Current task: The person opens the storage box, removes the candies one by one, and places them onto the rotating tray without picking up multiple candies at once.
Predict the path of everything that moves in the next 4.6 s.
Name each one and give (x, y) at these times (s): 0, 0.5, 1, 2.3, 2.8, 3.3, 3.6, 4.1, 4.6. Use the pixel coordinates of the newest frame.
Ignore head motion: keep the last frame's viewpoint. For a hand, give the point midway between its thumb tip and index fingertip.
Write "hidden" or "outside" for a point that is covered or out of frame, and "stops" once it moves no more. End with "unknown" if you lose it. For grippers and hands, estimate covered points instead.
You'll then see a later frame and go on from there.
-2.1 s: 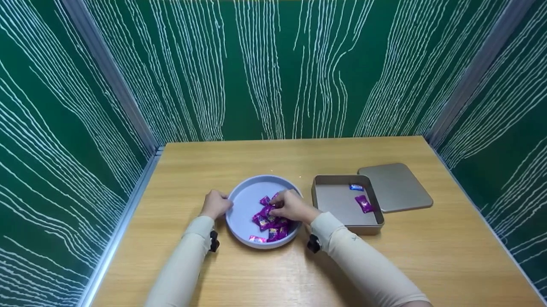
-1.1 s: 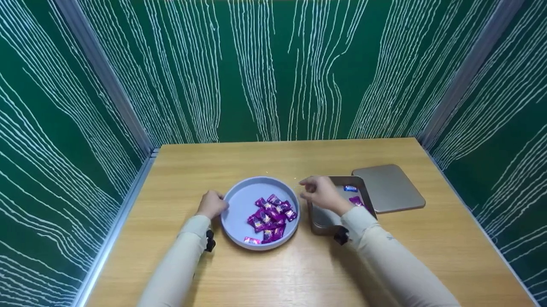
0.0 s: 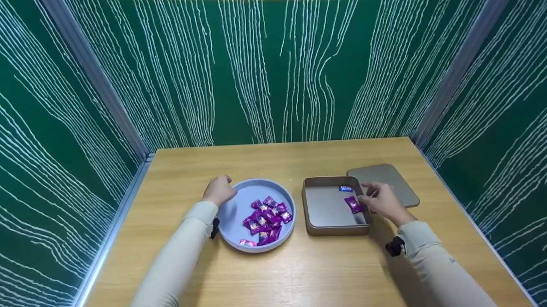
left hand: (243, 184) (266, 174) (291, 175) (345, 199) (349, 206) (354, 209) (354, 209) (354, 210) (358, 214)
right hand: (371, 190) (376, 201) (377, 207) (374, 212) (372, 213) stops

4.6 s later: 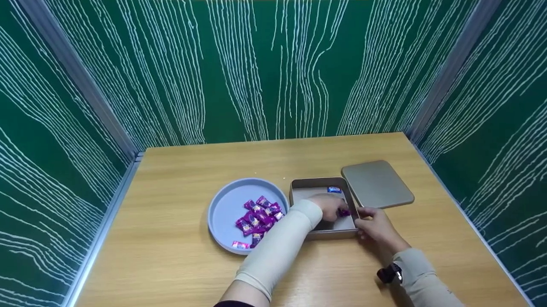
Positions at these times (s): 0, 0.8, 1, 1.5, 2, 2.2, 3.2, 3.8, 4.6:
purple wrapped candy: (344, 211) (328, 223) (328, 223) (326, 223) (318, 207) (309, 201) (272, 199) (271, 206) hidden
left hand: (353, 212) (336, 219) (334, 220) (333, 220) (325, 207) (317, 202) (283, 198) (279, 206) (295, 195)

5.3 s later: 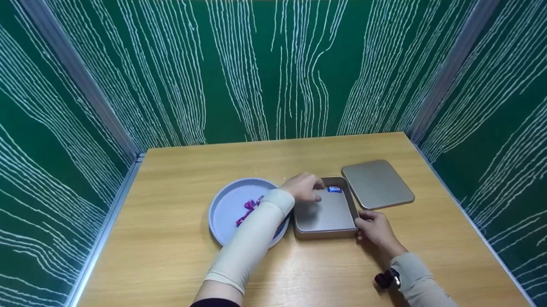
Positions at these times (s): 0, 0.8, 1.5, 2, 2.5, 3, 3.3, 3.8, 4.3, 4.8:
small blue and white wrapped candy: (335, 189) (335, 189) (338, 190) (338, 190) (331, 203) (321, 216) (321, 217) (321, 220) (320, 209) (301, 198)
left hand: (333, 193) (346, 203) (346, 197) (341, 200) (335, 206) (328, 216) (327, 218) (326, 219) (327, 208) (309, 198)

